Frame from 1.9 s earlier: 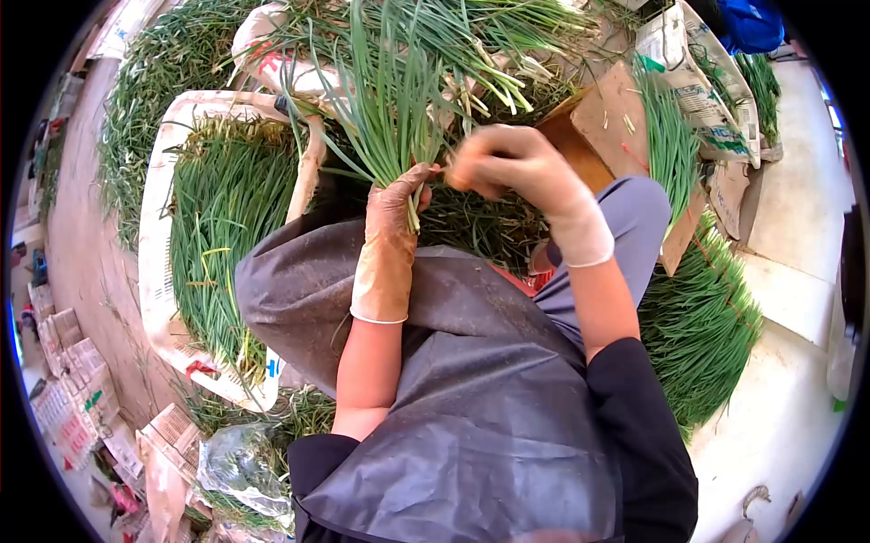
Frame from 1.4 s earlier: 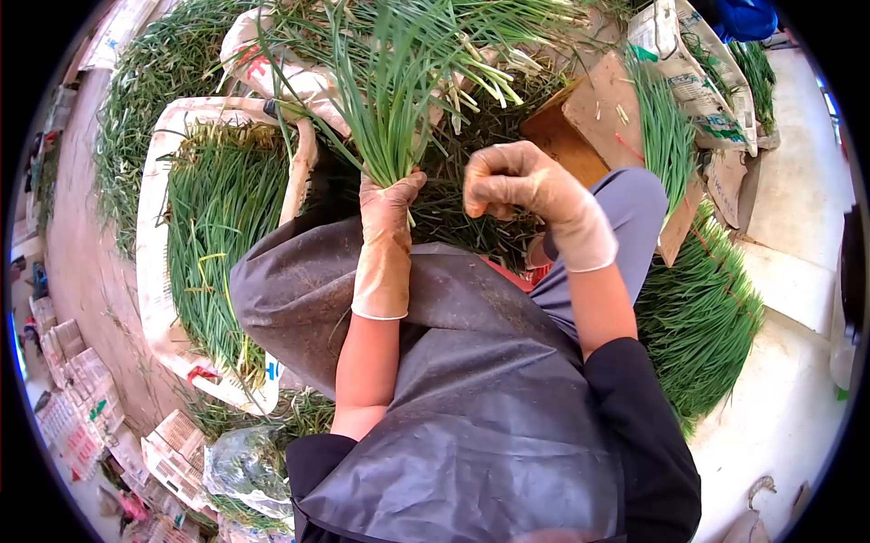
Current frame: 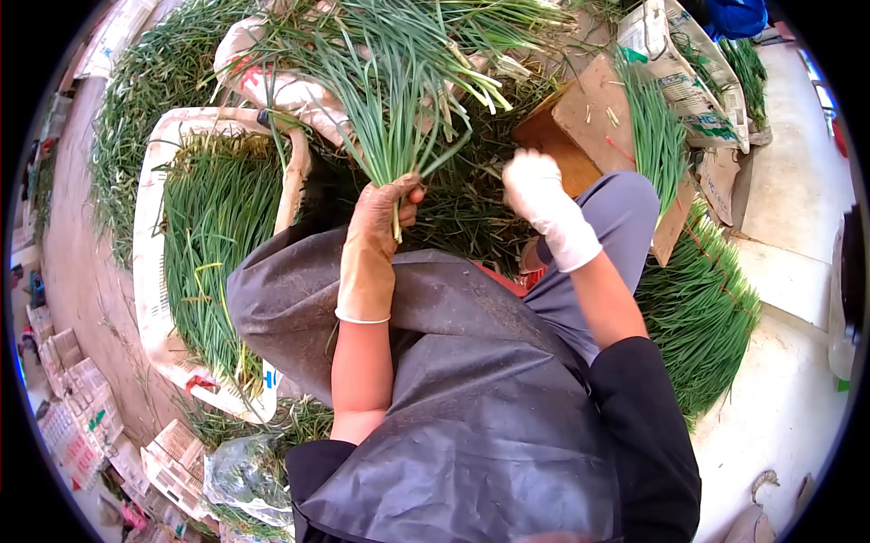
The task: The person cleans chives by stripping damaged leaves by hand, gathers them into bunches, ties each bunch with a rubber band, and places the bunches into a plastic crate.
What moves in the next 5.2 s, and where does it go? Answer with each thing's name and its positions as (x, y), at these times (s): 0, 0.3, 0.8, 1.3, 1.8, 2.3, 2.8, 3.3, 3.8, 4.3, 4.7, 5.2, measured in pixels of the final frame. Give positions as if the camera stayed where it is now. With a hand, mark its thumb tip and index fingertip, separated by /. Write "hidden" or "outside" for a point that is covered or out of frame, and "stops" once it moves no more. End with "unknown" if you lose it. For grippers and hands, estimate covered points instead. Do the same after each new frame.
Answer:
bunch of green chives: (389, 130) (333, 125) (309, 141) (315, 146) (301, 141) (356, 147) (348, 139) (306, 147) (355, 151) (360, 150) (371, 147) (380, 133)
left hand: (411, 175)/(411, 172) (366, 146)/(380, 145) (346, 153)/(365, 148) (359, 156)/(372, 154) (350, 154)/(363, 136) (406, 153)/(409, 151) (388, 173)/(392, 169) (338, 157)/(353, 145) (405, 162)/(413, 165) (411, 166)/(411, 164) (419, 167)/(417, 163) (422, 179)/(417, 172)
right hand: (486, 177)/(487, 166) (454, 109)/(467, 112) (459, 130)/(483, 132) (519, 111)/(516, 111) (489, 82)/(498, 80) (465, 152)/(463, 154) (416, 17)/(423, 23) (515, 46)/(510, 54) (422, 171)/(425, 184) (428, 141)/(429, 152) (447, 148)/(442, 155) (434, 175)/(436, 181)

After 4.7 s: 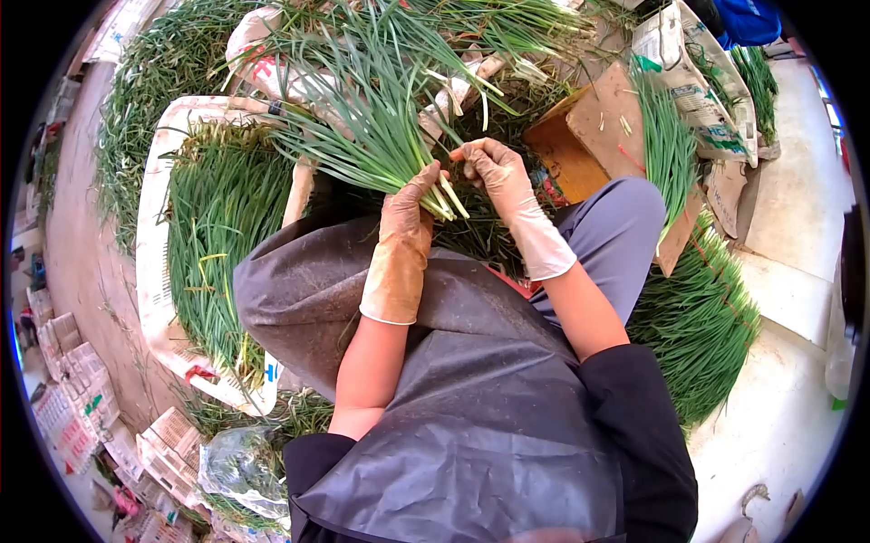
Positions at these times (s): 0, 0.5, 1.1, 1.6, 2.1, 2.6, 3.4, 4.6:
bunch of green chives: (385, 145) (395, 132) (371, 129) (263, 142) (304, 139) (288, 145) (368, 158) (348, 156)
loose pile of untrimmed chives: (506, 22) (506, 22) (506, 22) (506, 22) outside (425, 44) (451, 83) (451, 83)
left hand: (433, 167)/(430, 164) (436, 180)/(430, 172) (420, 150)/(422, 149) (324, 147)/(318, 139) (347, 151)/(356, 143) (338, 152)/(341, 144) (423, 177)/(424, 176) (404, 189)/(393, 185)
right hand: (462, 151)/(457, 157) (447, 177)/(449, 182) (453, 148)/(466, 148) (405, 166)/(418, 160) (540, 41)/outside (463, 95)/(476, 70) (440, 206)/(444, 204) (546, 136)/(525, 144)

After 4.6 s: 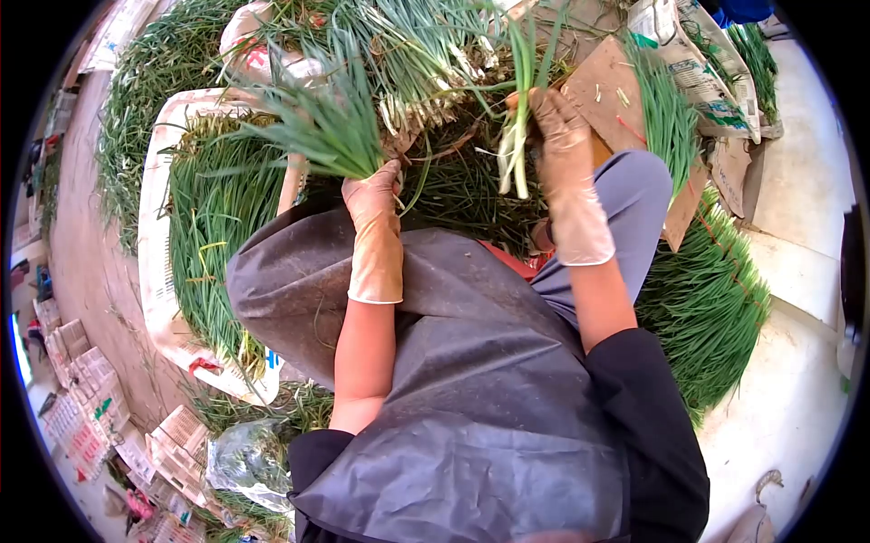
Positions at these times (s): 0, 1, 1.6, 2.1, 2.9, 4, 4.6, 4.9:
bunch of green chives: (340, 133) (379, 124) (289, 126) (282, 135) (307, 133) (291, 120) (282, 125) (290, 127)
loose pile of untrimmed chives: (424, 49) (424, 49) (424, 49) (445, 14) (456, 8) stops
left hand: (397, 163)/(386, 160) (432, 167)/(420, 154) (342, 147)/(338, 133) (328, 141)/(333, 136) (361, 143)/(358, 128) (358, 132)/(352, 125) (330, 127)/(337, 118) (344, 129)/(349, 123)
right hand: (534, 94)/(514, 105) (438, 170)/(438, 161) (489, 174)/(511, 169) (489, 62)/(506, 65) (437, 154)/(455, 151) (414, 65)/(455, 40) (471, 59)/(486, 58) (450, 72)/(453, 81)

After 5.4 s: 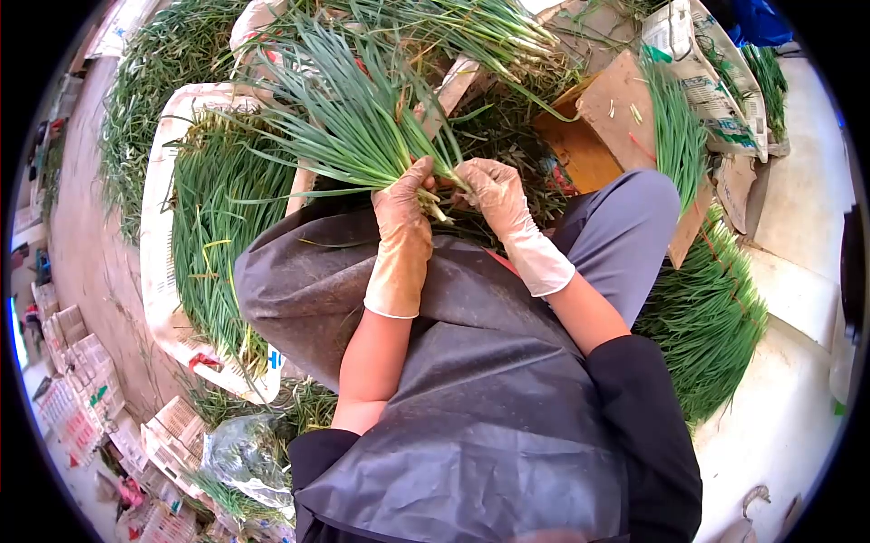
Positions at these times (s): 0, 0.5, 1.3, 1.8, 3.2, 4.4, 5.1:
bunch of green chives: (362, 136) (361, 132) (383, 137) (388, 146) (290, 79) (382, 129) (372, 125)
left hand: (427, 159)/(415, 157) (427, 160)/(420, 158) (436, 170)/(440, 170) (433, 185)/(436, 181) (305, 92)/(330, 84) (444, 159)/(442, 156) (426, 154)/(423, 152)
right hand: (464, 167)/(454, 179) (461, 153)/(469, 157) (468, 161)/(472, 173) (475, 186)/(483, 193) (438, 201)/(431, 169) (451, 175)/(449, 176) (462, 149)/(458, 162)

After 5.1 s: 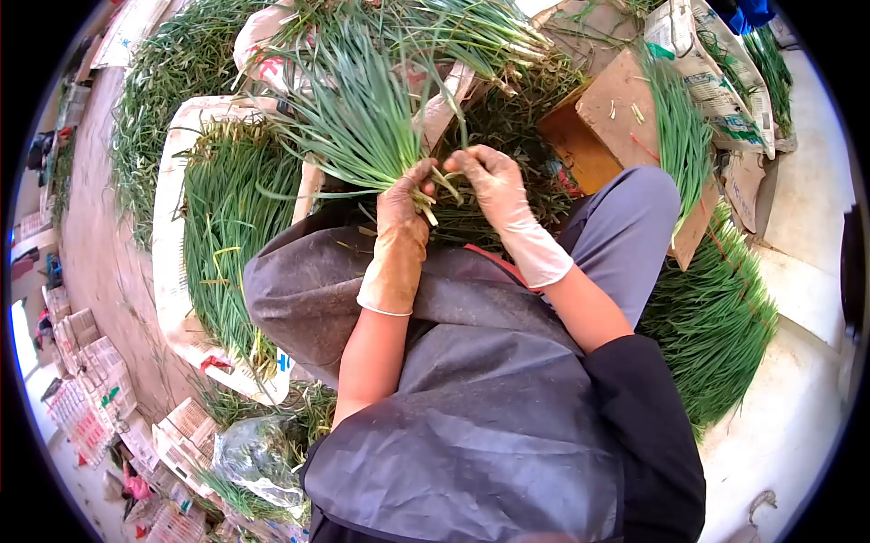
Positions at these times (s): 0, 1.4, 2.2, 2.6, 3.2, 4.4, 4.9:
bunch of green chives: (370, 136) (351, 135) (364, 134) (397, 120) (327, 132) (310, 139) (323, 143)
left hand: (423, 163)/(421, 160) (419, 152)/(420, 149) (432, 162)/(419, 156) (452, 169)/(443, 164) (391, 141)/(384, 134) (384, 147)/(366, 143) (386, 153)/(370, 154)
right hand: (458, 157)/(455, 169) (469, 166)/(471, 170) (459, 161)/(461, 167) (467, 167)/(470, 171) (482, 79)/(473, 91) (395, 138)/(413, 133) (479, 174)/(481, 180)

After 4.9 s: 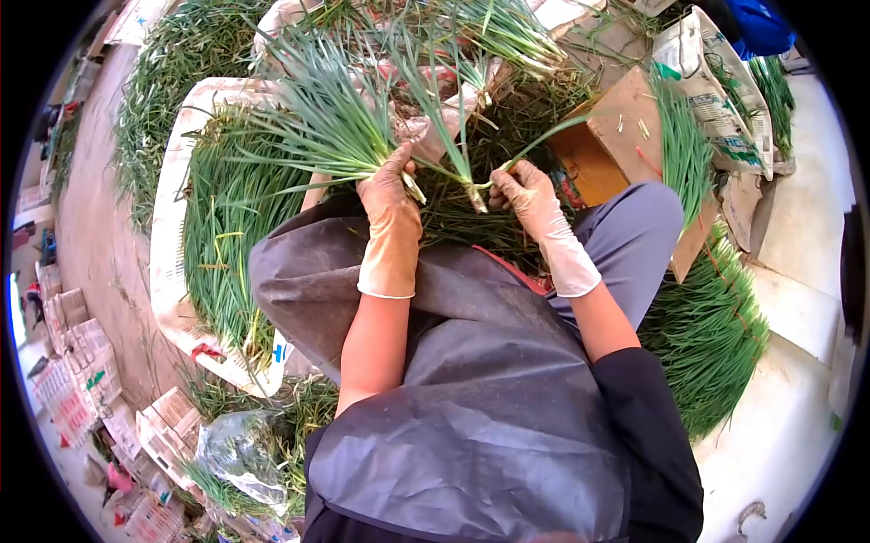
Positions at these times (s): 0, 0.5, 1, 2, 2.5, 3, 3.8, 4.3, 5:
bunch of green chives: (345, 130) (388, 117) (388, 116) (396, 129) (384, 128) (396, 124) (369, 126) (336, 133) (358, 133)
left hand: (407, 146)/(389, 146) (453, 157)/(450, 157) (437, 142)/(440, 131) (444, 165)/(444, 160) (431, 160)/(423, 154) (438, 169)/(424, 153) (433, 149)/(425, 148) (394, 139)/(377, 132) (414, 152)/(408, 150)
right hand: (495, 174)/(497, 180) (486, 169)/(490, 162) (500, 175)/(490, 189) (471, 166)/(468, 175) (523, 169)/(512, 175) (492, 125)/(487, 140) (462, 181)/(467, 180) (486, 181)/(486, 187) (497, 160)/(492, 170)

